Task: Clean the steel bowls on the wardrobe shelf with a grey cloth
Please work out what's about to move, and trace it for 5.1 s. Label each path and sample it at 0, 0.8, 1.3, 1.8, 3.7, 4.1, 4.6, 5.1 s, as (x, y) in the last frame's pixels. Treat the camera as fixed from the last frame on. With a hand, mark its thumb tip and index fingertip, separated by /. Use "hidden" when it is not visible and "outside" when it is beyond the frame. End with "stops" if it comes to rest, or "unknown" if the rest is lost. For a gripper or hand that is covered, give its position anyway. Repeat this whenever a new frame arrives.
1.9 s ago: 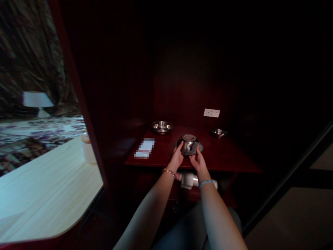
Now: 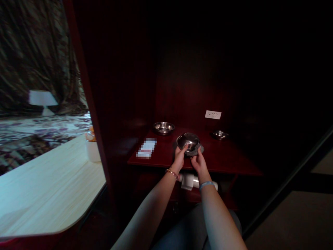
left hand: (188, 145)/(186, 141) (179, 141)/(182, 140) (190, 146)/(187, 140) (184, 142)/(183, 139) (181, 142)/(182, 142) (181, 142)/(183, 142) (189, 145)/(187, 141) (184, 142)/(184, 141)

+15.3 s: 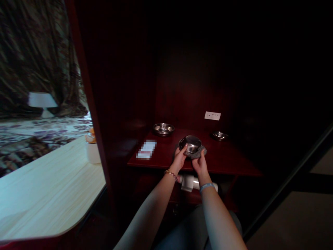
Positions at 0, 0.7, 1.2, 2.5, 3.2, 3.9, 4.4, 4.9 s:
left hand: (188, 145)/(186, 141) (184, 143)/(183, 142) (183, 143)/(183, 142) (184, 144)/(184, 141) (184, 143)/(184, 141) (182, 144)/(184, 142) (178, 145)/(180, 143) (178, 144)/(181, 141)

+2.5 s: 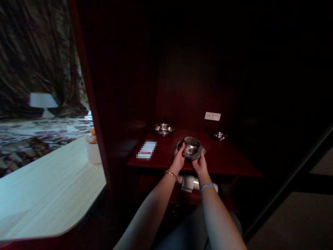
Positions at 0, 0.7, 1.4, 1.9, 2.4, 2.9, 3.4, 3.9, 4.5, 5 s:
left hand: (184, 144)/(184, 142) (184, 144)/(184, 142) (182, 144)/(184, 143) (178, 145)/(180, 143) (178, 145)/(182, 141) (169, 145)/(183, 143) (182, 144)/(186, 143) (179, 143)/(182, 141) (188, 147)/(188, 144) (185, 145)/(185, 143)

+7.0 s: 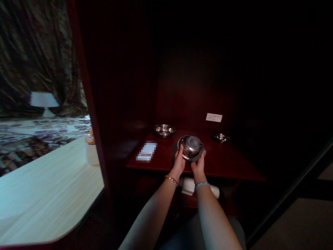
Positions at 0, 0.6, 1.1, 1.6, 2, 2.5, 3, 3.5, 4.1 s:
left hand: (182, 145)/(186, 144) (179, 145)/(184, 144) (185, 146)/(186, 145) (190, 149)/(186, 144) (189, 148)/(186, 144) (183, 145)/(183, 143) (191, 149)/(189, 145) (189, 148)/(187, 144) (185, 146)/(184, 144)

